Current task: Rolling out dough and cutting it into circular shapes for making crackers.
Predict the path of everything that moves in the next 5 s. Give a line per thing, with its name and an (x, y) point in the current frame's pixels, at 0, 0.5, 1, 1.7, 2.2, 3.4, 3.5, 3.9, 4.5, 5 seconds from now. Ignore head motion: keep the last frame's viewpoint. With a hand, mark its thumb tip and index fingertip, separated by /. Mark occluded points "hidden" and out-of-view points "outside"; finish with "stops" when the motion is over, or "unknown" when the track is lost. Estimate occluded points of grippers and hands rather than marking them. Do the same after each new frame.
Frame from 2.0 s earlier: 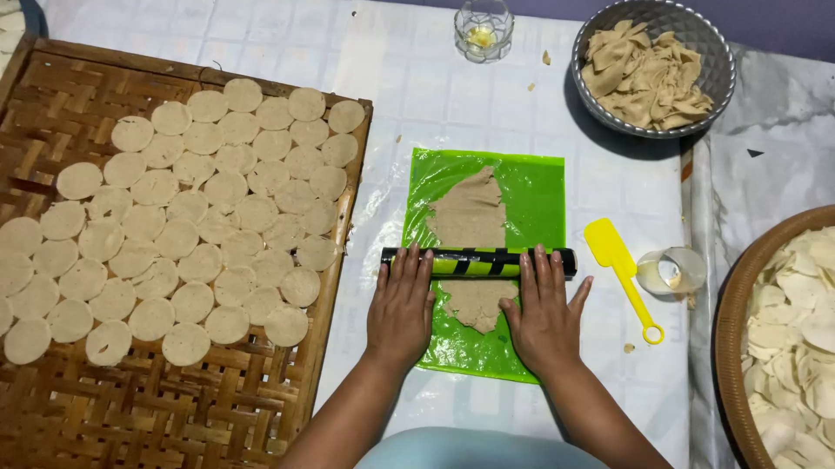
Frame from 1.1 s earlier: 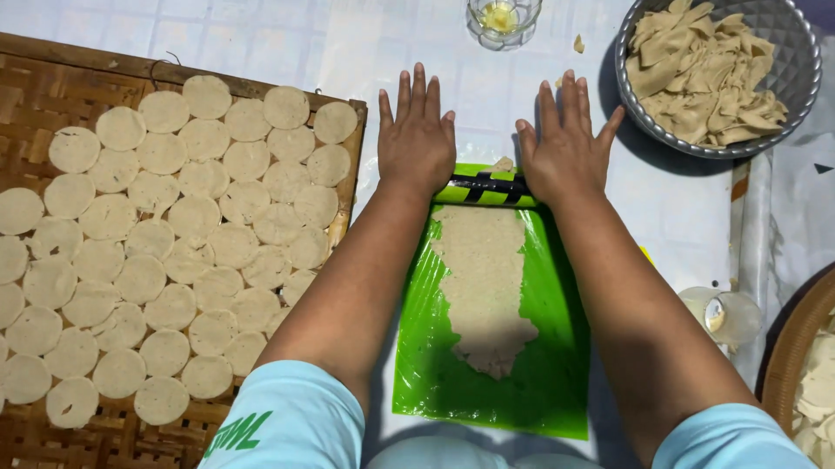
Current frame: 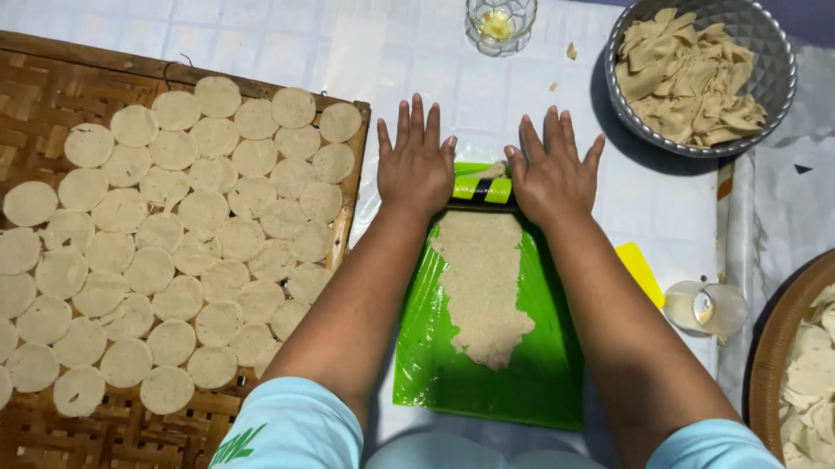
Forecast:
black and green striped rolling pin: (483, 191) (481, 235) (476, 224) (489, 278) (483, 205) (503, 284) (498, 290) (494, 341) (496, 324) (493, 343)
left hand: (452, 136)/(435, 109) (453, 235)/(436, 189) (455, 228)/(433, 179) (442, 284)/(434, 240) (448, 148)/(425, 114) (469, 227)/(444, 186) (462, 242)/(446, 202) (456, 335)/(446, 290) (463, 324)/(450, 282) (461, 325)/(447, 281)
right hand: (509, 145)/(526, 122) (504, 255)/(533, 206) (498, 227)/(526, 180) (505, 296)/(516, 255) (507, 161)/(527, 132) (537, 233)/(548, 210) (533, 245)/(542, 219) (518, 350)/(549, 307) (519, 326)/(548, 284) (522, 328)/(547, 286)

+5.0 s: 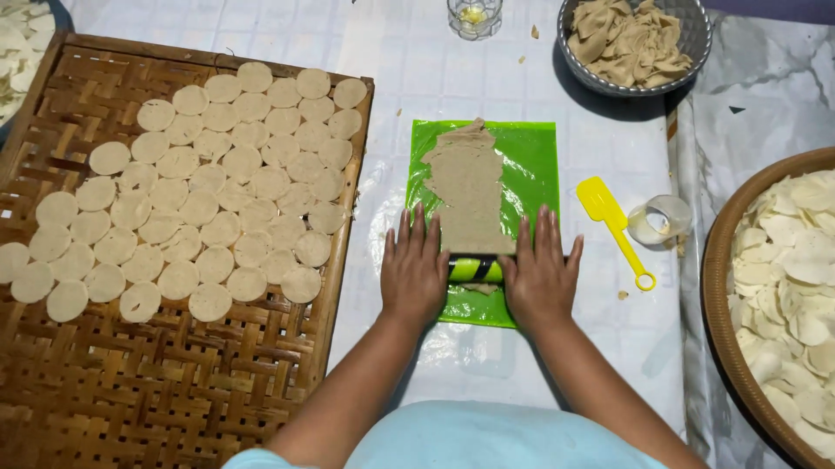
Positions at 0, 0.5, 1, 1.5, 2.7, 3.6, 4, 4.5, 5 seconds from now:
black and green striped rolling pin: (478, 268) (479, 255) (482, 268) (482, 284) (480, 239) (476, 168) (465, 134) (466, 131) (478, 120)
translucent plastic cup cutter: (660, 220) (660, 220) (660, 220) (660, 220) (660, 220) (660, 220) (660, 220) (660, 220) (601, 228)
left hand: (447, 249)/(435, 217) (450, 238)/(436, 208) (452, 232)/(440, 207) (441, 300)/(445, 265) (431, 279)/(435, 241) (439, 182)/(428, 157) (439, 110)/(427, 86) (437, 90)/(422, 82) (439, 153)/(430, 121)
right hand: (502, 253)/(523, 219) (500, 245)/(528, 210) (504, 230)/(518, 204) (524, 306)/(514, 268) (521, 254)/(524, 224) (493, 187)/(509, 163) (483, 122)/(503, 94) (483, 89)/(502, 72) (608, 198)/(657, 164)

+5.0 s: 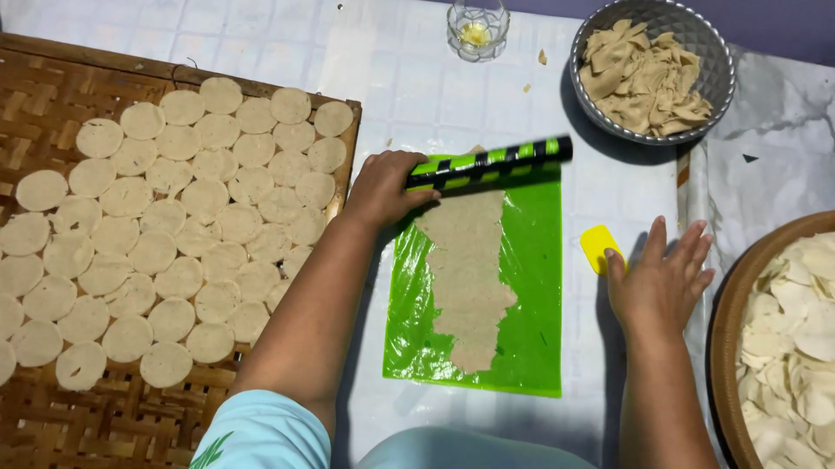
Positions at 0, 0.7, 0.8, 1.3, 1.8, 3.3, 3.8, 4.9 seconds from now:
black and green striped rolling pin: (478, 165) (388, 213) (387, 212) (389, 213) (389, 214) stops
translucent plastic cup cutter: (604, 286) (511, 307) (487, 312) (469, 313) (468, 313) hidden (476, 277) hidden
left hand: (433, 200)/(424, 162) (387, 281)/(361, 243) (385, 279)/(362, 242) (388, 279)/(369, 246) (388, 280)/(370, 248) stops
right hand: (611, 256)/(664, 223) (516, 332)/(521, 282) (492, 341)/(490, 289) (479, 340)/(461, 296) (480, 339)/(463, 298) (444, 297)/(456, 296) (471, 292)/(484, 252) (451, 241)/(462, 246)

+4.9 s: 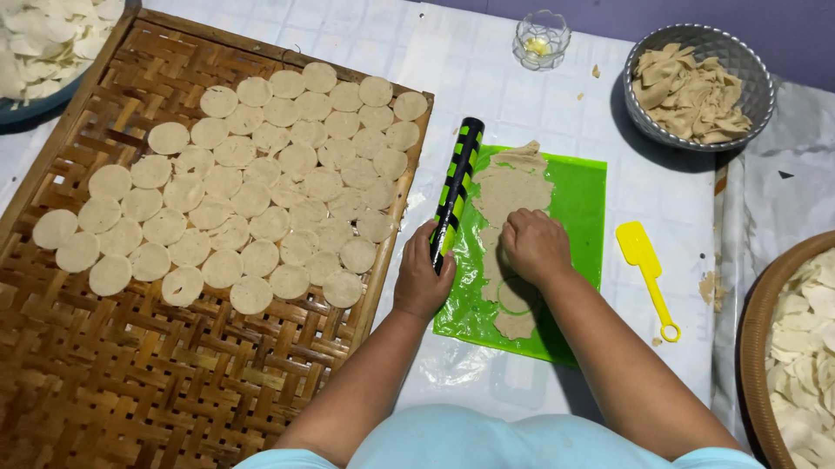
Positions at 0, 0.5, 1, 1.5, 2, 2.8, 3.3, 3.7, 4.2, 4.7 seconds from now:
translucent plastic cup cutter: hidden hidden (518, 251) (529, 212) (522, 213) (516, 214) (522, 182) (507, 178) (502, 175) (501, 176)
right hand: (504, 225)/(513, 232) (504, 225)/(511, 232) (510, 264)/(516, 232) (524, 218)/(530, 187) (513, 214)/(525, 193) (503, 207)/(517, 199) (516, 168)/(528, 154) (498, 169)/(509, 158) (485, 170)/(501, 163) (488, 170)/(502, 163)

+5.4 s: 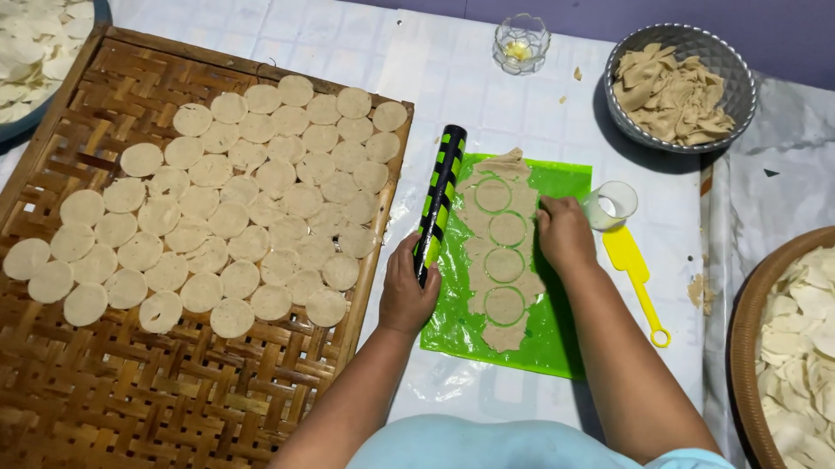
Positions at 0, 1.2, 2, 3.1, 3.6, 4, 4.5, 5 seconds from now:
yellow plastic spatula: (635, 279) (635, 279) (635, 279) (639, 273) (587, 302) (558, 284) (537, 309) (509, 310)
round dough disc: (504, 264) (504, 264) (504, 264) (504, 264) (504, 264) (511, 262) (487, 282) (389, 319)
small dough scrap: hidden (537, 255) (559, 343) (569, 340) stops
left hand: (432, 267)/(419, 239) (432, 269)/(420, 241) (431, 272)/(420, 244) (493, 340)/(506, 321) (476, 333)/(490, 311) (473, 331)/(483, 307) (466, 287)/(482, 294) (386, 326)/(387, 315)
right hand: (540, 216)/(543, 201) (542, 258)/(546, 252) (567, 346)/(567, 350) (637, 307)/(648, 283) (602, 326)/(584, 306) (576, 308)/(555, 290) (561, 335)/(545, 309) (544, 343)/(525, 312)

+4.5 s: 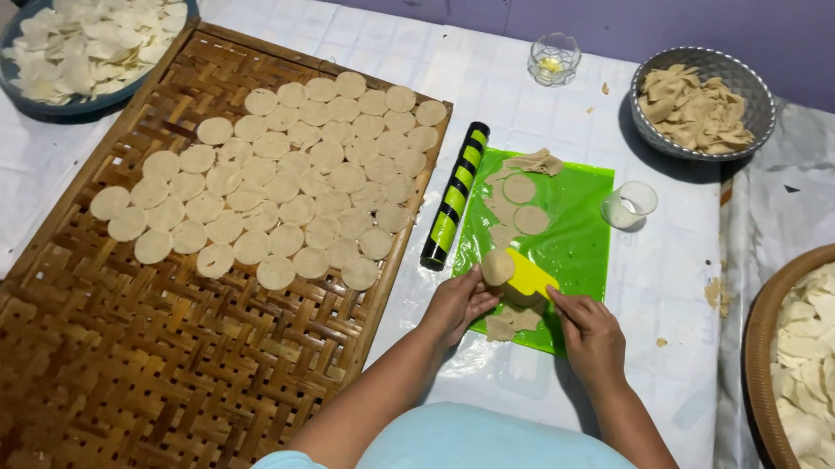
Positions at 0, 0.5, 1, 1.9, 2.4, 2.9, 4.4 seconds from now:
yellow plastic spatula: (540, 283) (517, 285) (533, 281) (542, 243) (462, 295) (467, 286) (468, 277)
round dough disc: (497, 267) (402, 292) (321, 284) (313, 286) stops
round dough disc: (531, 220) (531, 220) (531, 220) (515, 221) (424, 289) (293, 299) (284, 294)
round dough disc: (519, 189) (519, 189) (519, 189) (519, 189) (519, 189) (519, 189) (434, 266)
left hand: (477, 268)/(492, 279) (400, 294)/(402, 285) (308, 288)/(309, 281) (406, 286)/(403, 266) (411, 285)/(414, 281) (283, 301)/(283, 292) (399, 270)/(418, 275)
right hand: (565, 317)/(550, 291) (548, 327)/(532, 296) (559, 316)/(547, 296) (553, 270)/(548, 252) (489, 327)/(471, 300) (499, 322)/(480, 294) (495, 305)/(477, 283)

